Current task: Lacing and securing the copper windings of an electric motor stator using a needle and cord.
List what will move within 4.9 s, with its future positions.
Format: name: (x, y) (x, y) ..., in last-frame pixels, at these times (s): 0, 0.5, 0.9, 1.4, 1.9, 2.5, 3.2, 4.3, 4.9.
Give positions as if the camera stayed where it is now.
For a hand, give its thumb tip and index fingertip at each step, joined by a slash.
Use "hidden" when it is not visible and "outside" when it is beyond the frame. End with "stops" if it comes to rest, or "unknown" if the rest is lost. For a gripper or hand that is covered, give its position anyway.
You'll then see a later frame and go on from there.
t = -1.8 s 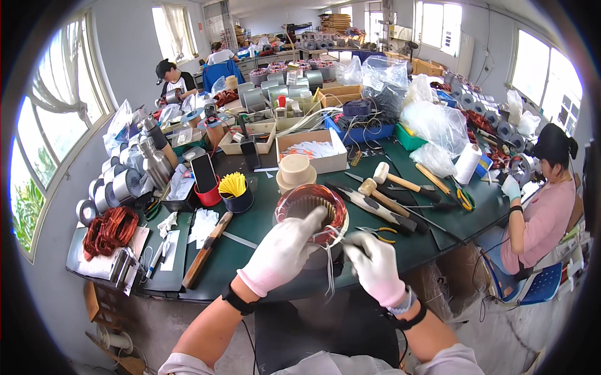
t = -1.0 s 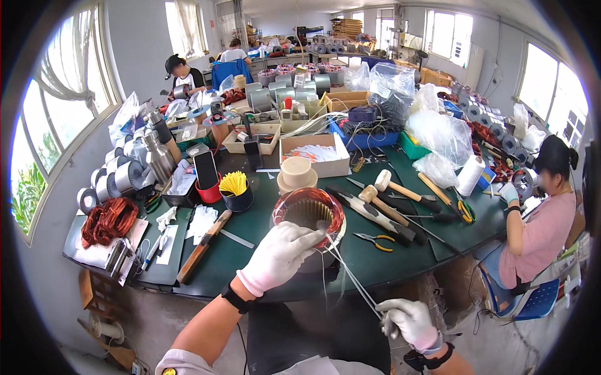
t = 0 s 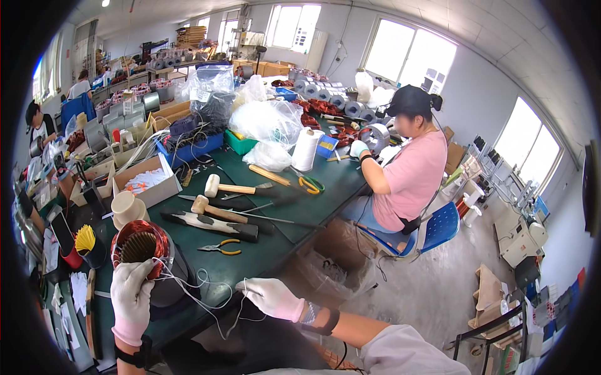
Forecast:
white lacing cord: (205, 295) (195, 304) (229, 301) (236, 299) (237, 283) (184, 299) (229, 308) (194, 293) (245, 308)
metal lacing needle: (237, 289) hidden hidden hidden hidden hidden (351, 298) hidden hidden
right hand: (245, 292)/(245, 291) (233, 337)/(228, 343) (316, 304)/(307, 309) (335, 300)/(329, 300) (387, 313)/(387, 311) (213, 320)/(204, 312) (311, 303)/(305, 305) (230, 331)/(221, 326) (327, 294)/(324, 288)

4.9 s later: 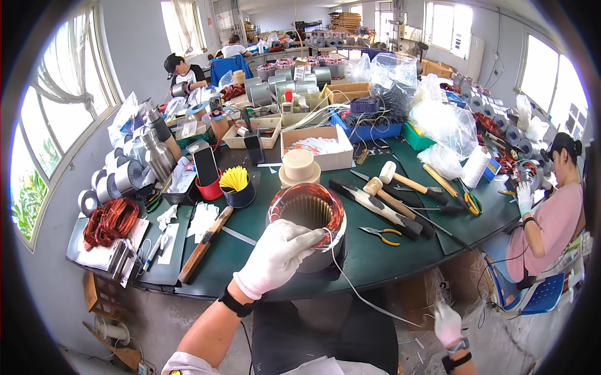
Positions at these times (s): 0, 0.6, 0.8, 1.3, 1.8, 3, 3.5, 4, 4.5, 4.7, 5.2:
white lacing cord: (359, 295) (327, 237) (336, 259) (332, 256) (328, 267) (328, 266) (333, 259) (333, 256) (357, 280) (359, 285) (348, 274)
metal lacing needle: hidden (348, 231) hidden hidden hidden (337, 239) (339, 256) hidden hidden hidden (356, 313)
left hand: (305, 252)/(322, 234) (311, 256)/(320, 236) (315, 259)/(322, 240) (321, 258)/(324, 236) (299, 252)/(302, 234) (306, 252)/(316, 225) (307, 252)/(315, 238) (308, 251)/(317, 238) (309, 253)/(318, 240) (311, 250)/(320, 237) (315, 255)/(323, 240)
right hand: (436, 315)/(437, 308) (334, 242)/(323, 246) (366, 254)/(345, 267) (335, 265)/(327, 274) (366, 278)/(363, 256) (350, 262)/(346, 257) (341, 268)/(353, 248) (343, 267)/(345, 253) (432, 351)/(436, 345) (450, 360)/(452, 358) (378, 314)/(370, 304)

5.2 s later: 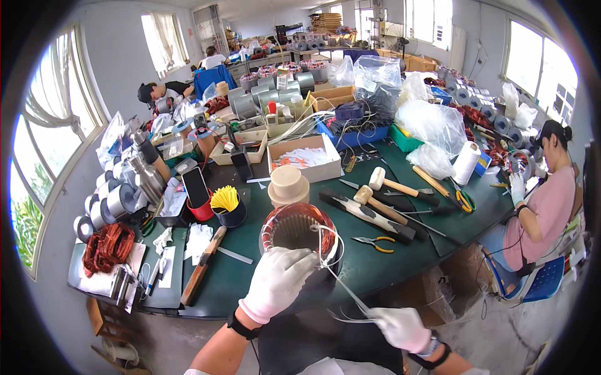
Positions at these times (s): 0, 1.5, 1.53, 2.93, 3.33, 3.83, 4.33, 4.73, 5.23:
motor stator with copper windings: (300, 239) (313, 260) (315, 257) (303, 239) (305, 239) (327, 254) (305, 242) stops
white lacing cord: (344, 284) (396, 314) (394, 309) (334, 274) (341, 267) (375, 259) (338, 277) (326, 298) (316, 284)
metal lacing needle: (355, 321) hidden hidden hidden (381, 264) (382, 270) (384, 276) (360, 267) (331, 256)
left hand: (309, 272)/(315, 258) (337, 263)/(345, 246) (338, 259)/(345, 243) (305, 278)/(311, 268) (321, 283)/(323, 268) (344, 292)/(350, 278) (330, 284)/(323, 264) (301, 271)/(303, 256) (301, 266)/(305, 249)
right hand: (376, 320)/(368, 312) (385, 298)/(383, 294) (384, 295)/(381, 292) (349, 282)/(345, 293) (362, 268)/(360, 279) (408, 225)/(405, 251) (367, 280)/(358, 288) (347, 323)/(345, 305) (318, 283)/(320, 273)

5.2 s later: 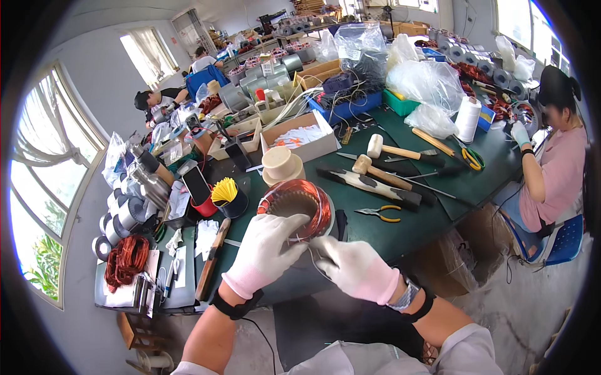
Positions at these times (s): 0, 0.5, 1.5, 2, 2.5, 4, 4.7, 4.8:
white lacing cord: (316, 262) (323, 269) (374, 253) (317, 243) (371, 272) (332, 274) (318, 266) (320, 265)
metal lacing needle: (324, 230) (297, 222) hidden hidden hidden hidden (297, 222) (300, 213)
left hand: (298, 246)/(299, 227) (297, 243)/(284, 205) (309, 245)/(306, 227) (302, 246)/(300, 230) (304, 248)/(302, 229) (293, 244)/(292, 230) (294, 245)/(293, 213) (297, 240)/(285, 191)
right hand: (318, 261)/(319, 250) (313, 244)/(308, 229) (452, 288)/(453, 285) (347, 272)/(339, 262) (435, 318)/(434, 312) (351, 271)/(349, 250) (313, 258)/(314, 232) (313, 257)/(315, 218)

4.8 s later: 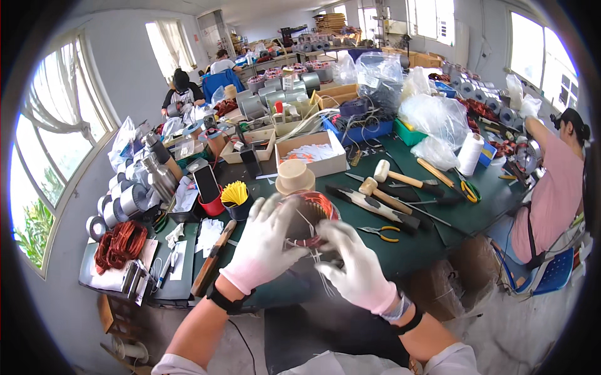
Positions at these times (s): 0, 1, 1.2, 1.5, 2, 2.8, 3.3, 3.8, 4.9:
motor stator with copper windings: (306, 223) (296, 229) (300, 226) (296, 229) (303, 230) (334, 277) (346, 309) (320, 251) (303, 230)
white lacing cord: (322, 272) (335, 276) (369, 277) (369, 288) (368, 282) (354, 287) (342, 279) (341, 267) (325, 284)
metal lacing needle: (307, 223) hidden hidden hidden (380, 297) (393, 259) (369, 272) (349, 282) (359, 267)
left hand: (300, 249)/(296, 202) (300, 254)/(302, 240) (307, 249)/(308, 237) (303, 252)/(303, 241) (320, 273)/(317, 263) (345, 291)/(342, 285) (359, 322)/(357, 319) (323, 293)/(322, 285) (301, 260)/(316, 240)
right hand: (316, 265)/(322, 229) (401, 314)/(376, 313) (445, 336)/(447, 335) (460, 320)/(460, 318) (406, 300)/(403, 296) (372, 271)/(374, 268) (350, 289)/(339, 267) (341, 273)/(334, 263) (332, 263)/(324, 280)

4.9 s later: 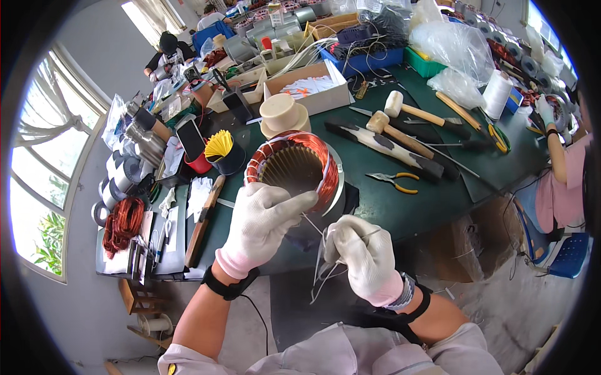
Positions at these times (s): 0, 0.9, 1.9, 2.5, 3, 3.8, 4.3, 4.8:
white lacing cord: (320, 258) (315, 218) (360, 268) (309, 219) (318, 249) (315, 229) (397, 225) (324, 216)
metal lacing needle: (368, 235) (313, 216) hidden (307, 216) (294, 190) hidden hidden hidden
left hand: (295, 220)/(310, 195) (288, 216)/(286, 195) (294, 213)/(293, 195) (290, 212)/(289, 192) (291, 206)/(292, 163) (297, 212)/(301, 190) (306, 210)/(312, 191) (294, 215)/(297, 194)
right hand: (329, 230)/(320, 252) (332, 237)/(329, 231) (469, 267)/(468, 251) (326, 240)/(321, 236) (320, 222)/(324, 203) (337, 219)/(323, 205) (473, 293)/(475, 291) (341, 271)/(330, 259)

